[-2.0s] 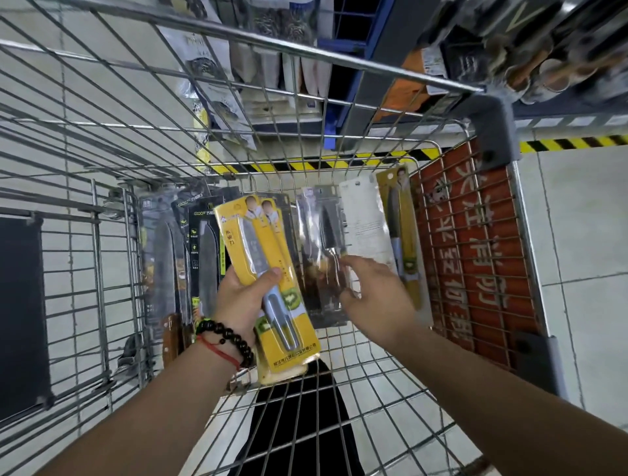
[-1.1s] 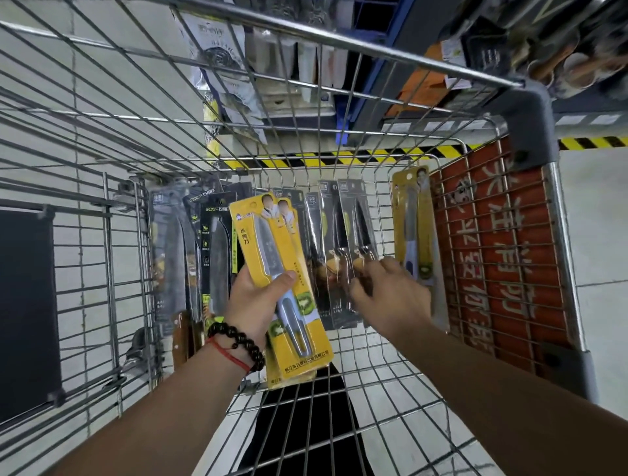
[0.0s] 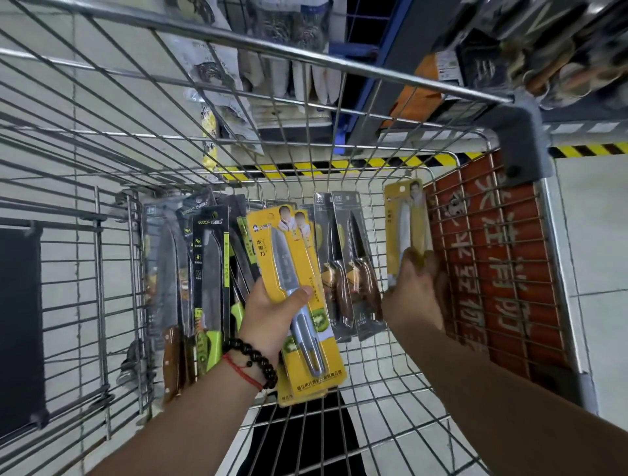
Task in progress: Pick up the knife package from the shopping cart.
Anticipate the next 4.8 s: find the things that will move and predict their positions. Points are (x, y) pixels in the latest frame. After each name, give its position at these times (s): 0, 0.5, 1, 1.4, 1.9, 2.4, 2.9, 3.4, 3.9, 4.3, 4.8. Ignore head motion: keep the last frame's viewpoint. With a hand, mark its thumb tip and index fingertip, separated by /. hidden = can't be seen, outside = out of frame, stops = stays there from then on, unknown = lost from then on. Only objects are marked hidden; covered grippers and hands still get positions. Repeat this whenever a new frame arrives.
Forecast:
bunch of yellow fruit knife packages: (295, 302) (282, 308) (256, 306) (264, 310) (264, 313) (272, 311) (267, 319) (271, 315) (274, 315) (262, 317) (212, 311)
single yellow fruit knife package: (409, 250) (409, 249) (396, 268) (401, 240) (413, 247) (318, 317) (307, 319) (305, 303) (309, 302) (296, 303) (253, 293)
small grey serrated knife package with white back: hidden hidden (407, 333) (399, 299) (377, 268) (385, 270) (385, 270) (384, 258) (399, 276) (407, 258) (396, 258)
small grey brown-handled knife package: (334, 266) (334, 266) (334, 266) (334, 266) (334, 266) (334, 266) (334, 266) (334, 266) (334, 266) (334, 266) (318, 265)
left hand: (318, 278)/(290, 264) (303, 285)/(280, 267) (277, 283)/(253, 267) (281, 282)/(238, 263) (278, 289)/(246, 267) (288, 276)/(257, 263) (281, 263)/(300, 269) (284, 280)/(263, 262) (282, 280)/(271, 266) (267, 285)/(259, 268) (216, 271)/(201, 254)
right hand: (396, 298)/(404, 253) (384, 267)/(410, 232) (407, 260)/(406, 246) (420, 244)/(412, 209) (429, 234)/(419, 238) (327, 283)/(318, 286) (316, 287)/(311, 287) (384, 300)/(384, 264) (404, 293)/(393, 291) (429, 270)/(423, 250) (285, 288)/(323, 238)

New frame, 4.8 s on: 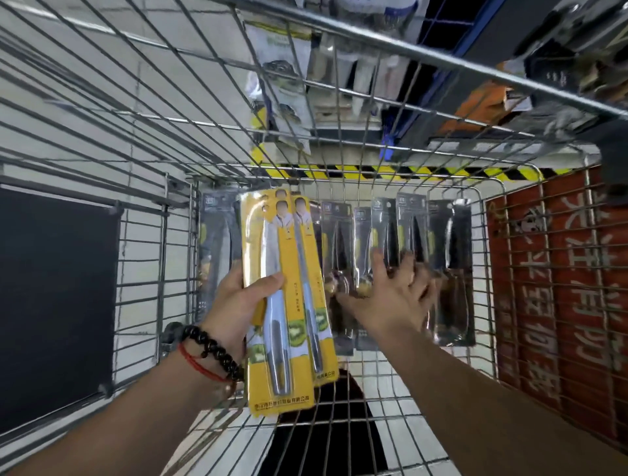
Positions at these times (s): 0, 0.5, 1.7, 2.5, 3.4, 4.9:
bunch of yellow fruit knife packages: (274, 304) (243, 305) (270, 313) (332, 274) (338, 264) (338, 264)
single yellow fruit knife package: (311, 292) (279, 293) (307, 303) (358, 269) (372, 268) (372, 268)
small grey serrated knife package with white back: (450, 272) (450, 272) (450, 272) (450, 272) (464, 271) (486, 292)
small grey brown-handled knife package: (384, 270) (373, 272) (393, 270) (393, 270) (414, 272) (465, 296)
grey serrated knife package: (338, 275) (338, 275) (337, 256) (424, 265) (445, 269) (474, 286)
left hand: (286, 266)/(262, 246) (252, 277)/(246, 256) (284, 280)/(268, 260) (342, 262)/(302, 227) (397, 305)/(393, 273) (425, 285)/(435, 283)
right hand: (338, 289)/(380, 243) (365, 285)/(364, 246) (330, 283)/(344, 230) (398, 295)/(431, 230) (408, 291)/(451, 236) (443, 304)/(489, 260)

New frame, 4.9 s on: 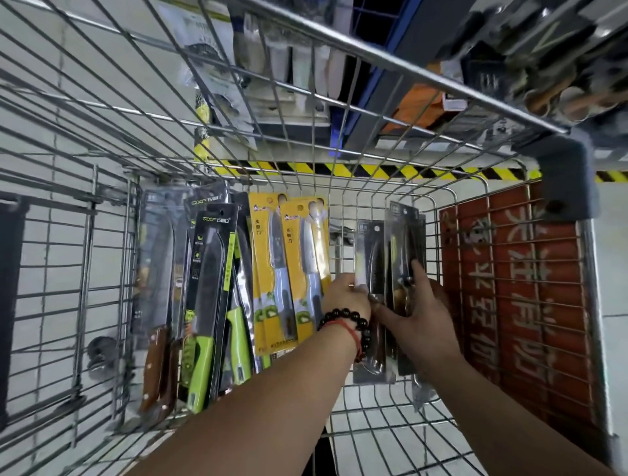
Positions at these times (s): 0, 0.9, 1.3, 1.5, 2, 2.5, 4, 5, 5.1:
small grey brown-handled knife package: (394, 294) (382, 281) stops
wooden-handled chef knife package: (160, 294) (179, 278) (196, 271) (199, 272) (197, 266) (197, 269) (196, 278) (169, 260) (161, 269)
wooden-handled chef knife package: hidden hidden hidden hidden hidden hidden hidden (107, 283) (96, 290)
green-handled knife in black package: (208, 306) (162, 318) (68, 331) stops
left hand: (359, 284)/(368, 282) (152, 300)/(150, 300) (149, 318)/(133, 300) (143, 334)/(151, 299) (166, 340)/(140, 291) (162, 353)/(137, 310) (145, 332)/(138, 323) (167, 331)/(123, 305) (168, 333)/(119, 307)
right hand: (372, 304)/(418, 257) (197, 335)/(201, 304) (172, 334)/(173, 324) (167, 320)/(198, 286) (146, 281)/(184, 251) (152, 269)/(190, 244) (173, 247)/(167, 198) (118, 211)/(113, 194) (84, 217)/(93, 217)

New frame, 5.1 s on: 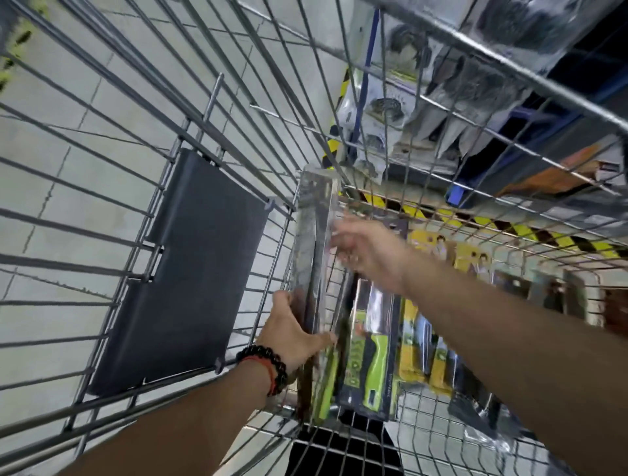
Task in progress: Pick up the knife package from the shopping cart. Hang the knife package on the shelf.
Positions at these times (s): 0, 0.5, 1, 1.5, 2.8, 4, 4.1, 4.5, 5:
wooden-handled chef knife package: (314, 275) (352, 286) (515, 301) hidden hidden hidden hidden hidden hidden
wooden-handled chef knife package: (302, 283) (323, 287) (384, 275) hidden hidden hidden hidden hidden hidden
left hand: (338, 333)/(300, 299) (314, 294)/(294, 282) (382, 301)/(379, 296) unknown
right hand: (324, 226)/(322, 227) (336, 293)/(353, 272) (433, 314)/(429, 269) unknown

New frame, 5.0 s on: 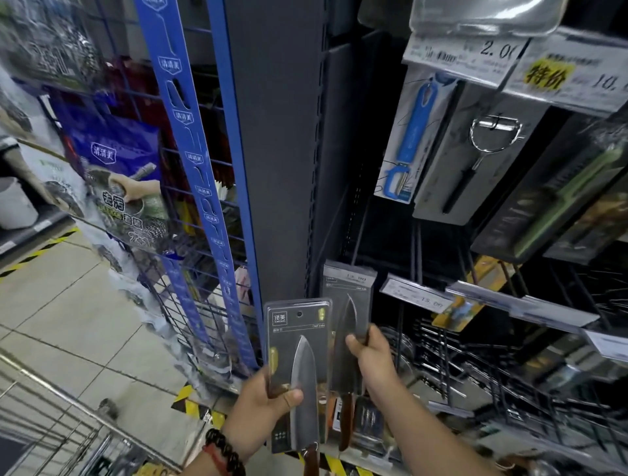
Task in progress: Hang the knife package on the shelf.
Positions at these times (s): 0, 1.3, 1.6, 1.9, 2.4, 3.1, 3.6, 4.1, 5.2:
wooden-handled chef knife package: (347, 341) (346, 330) (347, 333) (347, 315) (354, 287) (354, 275) stops
wooden-handled chef knife package: (299, 383) (298, 381) (294, 386) (296, 387) (315, 379) (338, 365) (337, 340) (342, 324) (344, 304)
left hand: (303, 389)/(290, 357) (303, 398)/(290, 357) (297, 401)/(290, 368) (299, 404)/(295, 373) (313, 392)/(307, 387) (309, 346)/(289, 325) (315, 290)/(283, 238) (309, 287)/(282, 241) (309, 281)/(280, 240)
right hand: (347, 339)/(347, 334) (346, 329)/(346, 327) (348, 328)/(350, 329) (349, 315)/(349, 315) (362, 291)/(363, 298) (350, 347)/(346, 345) (345, 325)/(344, 327) (352, 308)/(348, 306) (354, 292)/(352, 287)

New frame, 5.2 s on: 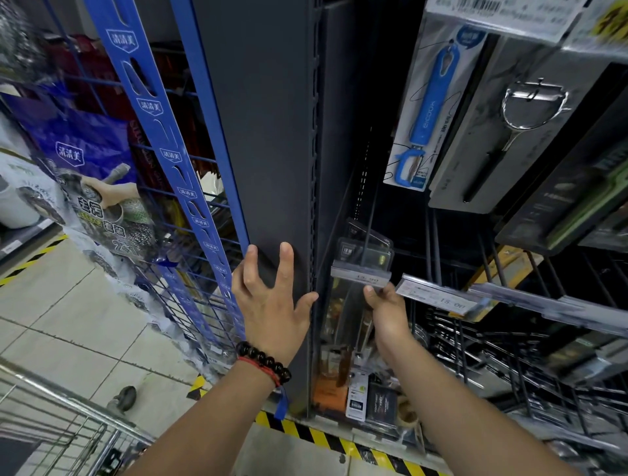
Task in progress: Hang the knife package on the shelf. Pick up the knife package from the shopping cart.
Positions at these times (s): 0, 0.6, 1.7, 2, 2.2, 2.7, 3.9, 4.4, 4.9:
wooden-handled chef knife package: (353, 302) (358, 289) hidden hidden hidden hidden hidden hidden hidden
left hand: (314, 284)/(280, 242) (304, 307)/(276, 258) outside outside outside outside outside outside outside
right hand: (364, 289)/(361, 284) (383, 301)/(382, 298) outside outside outside outside outside outside outside

